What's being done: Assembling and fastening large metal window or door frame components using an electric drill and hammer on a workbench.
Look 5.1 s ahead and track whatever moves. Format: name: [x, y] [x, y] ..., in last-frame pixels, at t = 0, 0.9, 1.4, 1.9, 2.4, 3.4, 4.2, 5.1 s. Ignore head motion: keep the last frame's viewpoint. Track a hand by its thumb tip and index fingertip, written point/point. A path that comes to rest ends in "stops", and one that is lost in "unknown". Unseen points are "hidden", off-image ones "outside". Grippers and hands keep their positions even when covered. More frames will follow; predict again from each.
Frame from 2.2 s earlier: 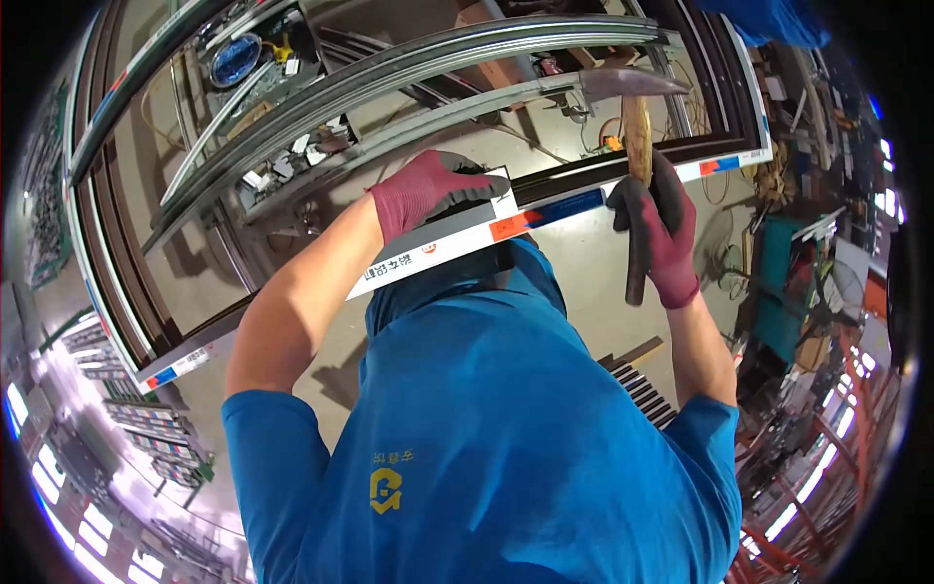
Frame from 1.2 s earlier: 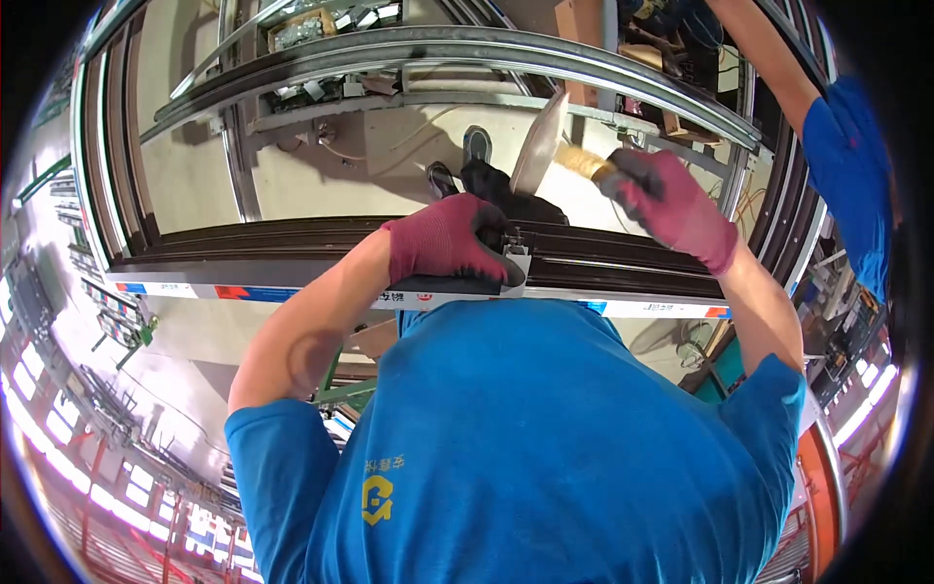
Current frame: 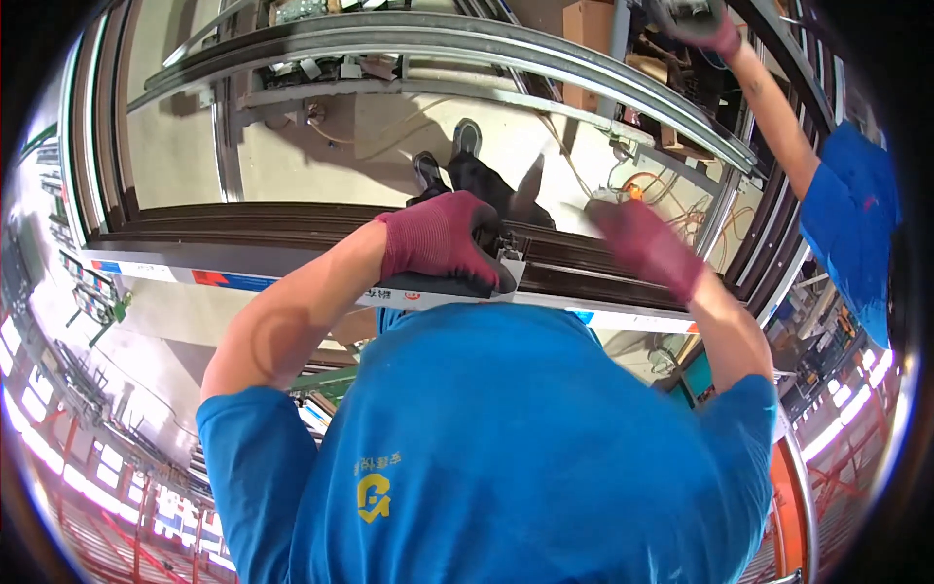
wooden-handled hammer: [572, 207] [401, 81] outside hidden hidden hidden hidden hidden
short aluminum profile with printed film: hidden hidden hidden hidden [337, 455] [349, 451] [288, 454] [288, 454]
small dark connector block: hidden hidden hidden hidden [173, 290] [290, 419] [299, 463] [273, 450]
left hand: [497, 289]/[482, 250] [343, 189]/[318, 146] [288, 243]/[270, 223] [293, 214]/[275, 199] [334, 381]/[333, 387] [338, 429]/[346, 420] [294, 457]/[287, 457] [277, 449]/[274, 446]
right hand: [612, 184]/[614, 200] [392, 97]/[399, 97] outside outside [179, 297]/[169, 285] [303, 418]/[291, 419] [302, 422]/[291, 409] [298, 394]/[260, 401]

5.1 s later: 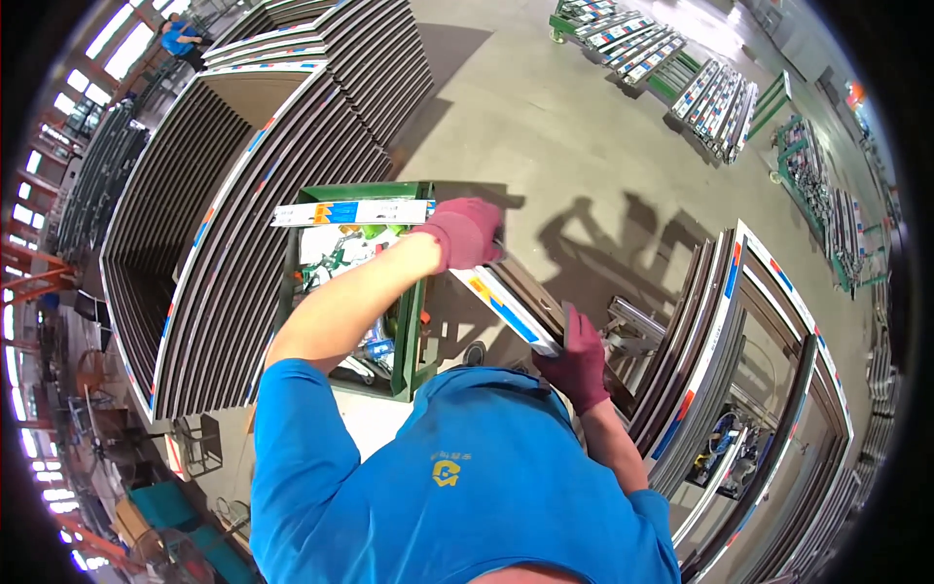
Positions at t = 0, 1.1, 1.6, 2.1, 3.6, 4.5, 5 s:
short aluminum profile with printed film: [514, 304] [538, 294] [500, 259] [436, 263] [449, 252] [471, 263] [499, 252]
left hand: [496, 256]/[487, 236] [493, 258]/[484, 243] [502, 302]/[501, 279] [360, 225]/[375, 218] [379, 236]/[399, 225] [398, 207]/[421, 211] [448, 177]/[459, 189]
right hand: [543, 347]/[566, 304] [543, 348]/[562, 307] [504, 321]/[541, 264] [544, 341]/[553, 340] [545, 279]/[556, 266] [563, 301]/[560, 302] [575, 343]/[586, 347]

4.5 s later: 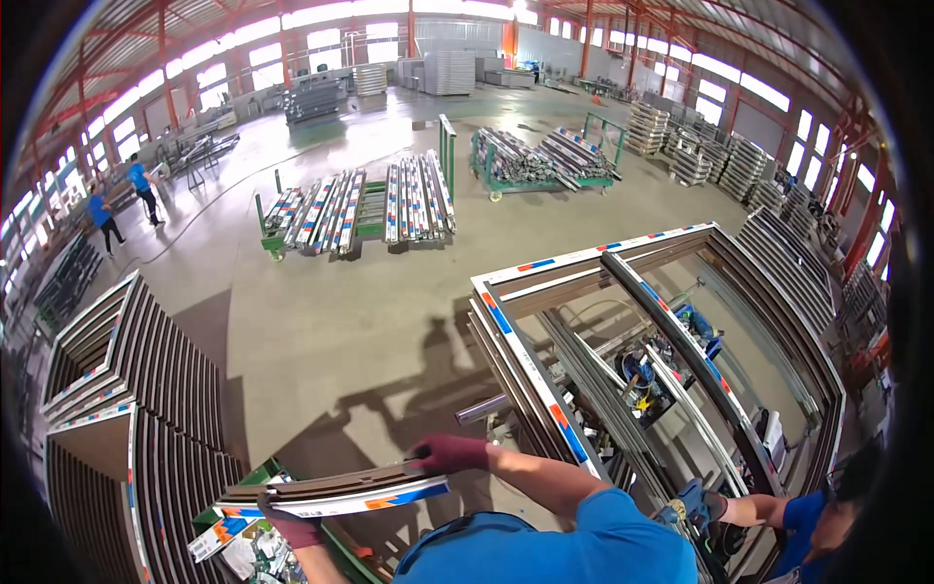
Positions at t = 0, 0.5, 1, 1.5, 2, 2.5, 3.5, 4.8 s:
short aluminum profile with printed film: [333, 493] [341, 473] [332, 436] [365, 411] [477, 346] [579, 336] [590, 319] [615, 452]
left hand: [261, 494]/[276, 485] [271, 449]/[285, 452] [268, 426]/[283, 420] [292, 391]/[312, 380] [420, 292]/[429, 294] [537, 283]/[543, 289] [596, 306]/[598, 315] [544, 445]/[560, 439]
right hand: [408, 461]/[411, 462] [445, 474]/[457, 468] [509, 204]/[539, 166] [529, 146]/[556, 120] [618, 362]/[618, 333] [642, 412]/[652, 402] [591, 393]/[630, 367] [574, 508]/[604, 505]

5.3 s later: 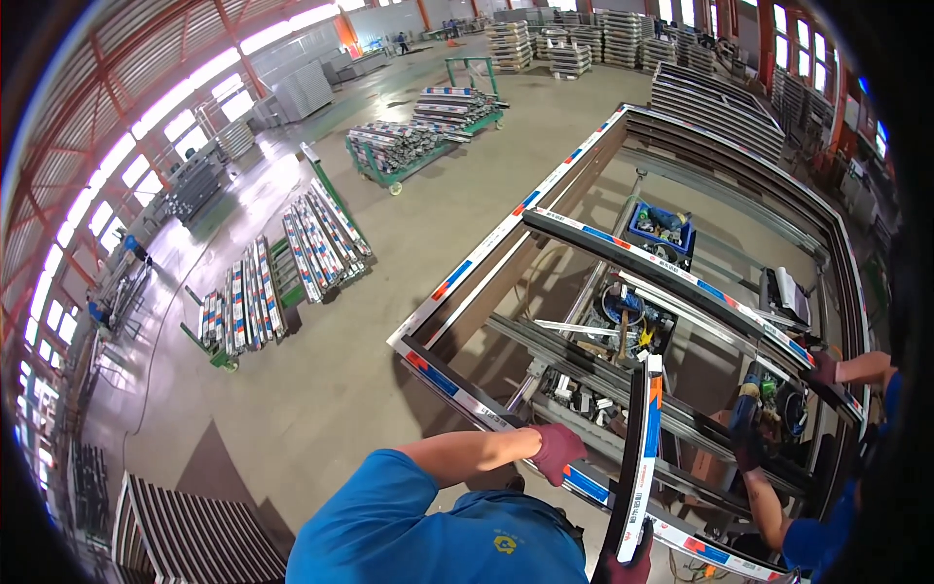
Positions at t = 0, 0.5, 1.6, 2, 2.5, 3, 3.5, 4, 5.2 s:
short aluminum profile with printed film: [638, 464] [639, 478] [635, 475] [632, 480] [640, 476] [641, 480] [639, 476] [638, 478] [681, 494]
right hand: [614, 546]/[648, 521] [608, 557]/[648, 530] [604, 555]/[650, 525] [592, 558]/[642, 533] [594, 554]/[643, 530] [595, 553]/[644, 531] [591, 553]/[641, 529] [585, 568]/[633, 541] [631, 564]/[656, 540]

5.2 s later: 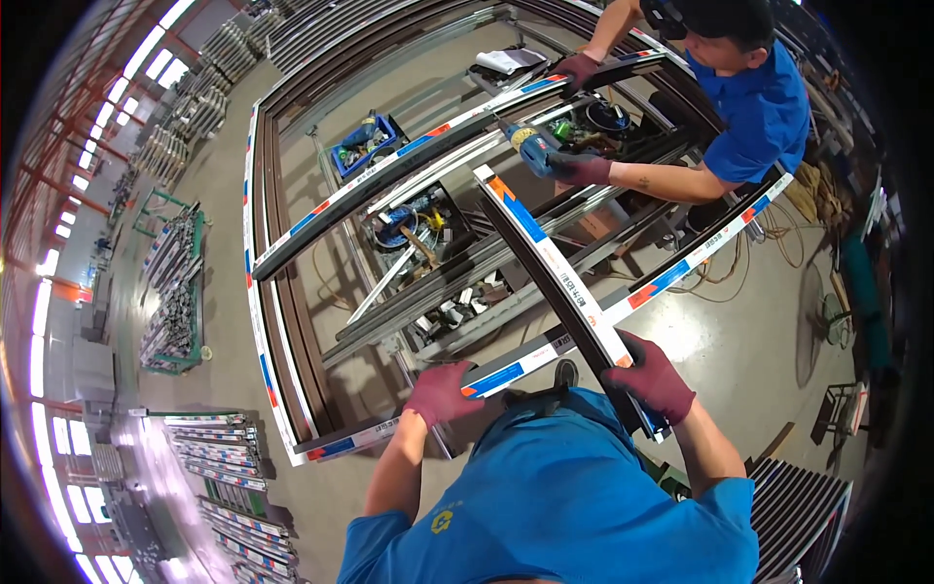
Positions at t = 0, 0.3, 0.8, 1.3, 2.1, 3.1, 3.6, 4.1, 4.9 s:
short aluminum profile with printed film: [569, 292] [567, 283] [560, 269] [574, 211] [581, 177] [585, 183] [583, 181] [564, 195] [558, 193]
right hand: [609, 378]/[605, 335] [609, 366]/[603, 329] [601, 348]/[597, 314] [598, 261]/[596, 242] [616, 217]/[609, 201] [622, 212]/[618, 206] [625, 211]/[621, 198] [596, 216]/[587, 211] [569, 226]/[571, 222]

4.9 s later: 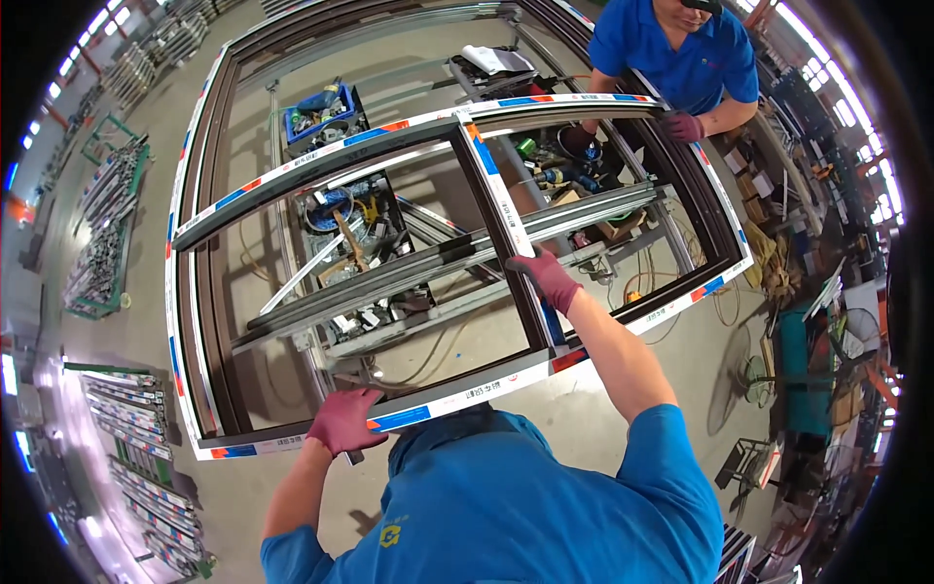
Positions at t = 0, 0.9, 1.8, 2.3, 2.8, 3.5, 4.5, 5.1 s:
blue cordless drill: hidden [568, 571] [568, 571] [568, 571] [568, 571] [568, 571] [565, 547] [535, 491]
few blue screws: hidden hidden hidden hidden [585, 566] [573, 542] [595, 477] [557, 411]
left hand: [383, 437]/[375, 395] [449, 410]/[455, 363] [410, 338]/[407, 300] [487, 462]/[511, 434] [579, 547]/[602, 545] [568, 543]/[567, 541] [592, 484]/[595, 482] [555, 419]/[561, 424]
right hand: [511, 261]/[513, 255] [531, 412]/[556, 390] [578, 553]/[581, 557] [580, 552]/[578, 555] [582, 570]/[580, 565] [575, 550]/[574, 543] [550, 549]/[572, 541] [517, 493]/[542, 477]

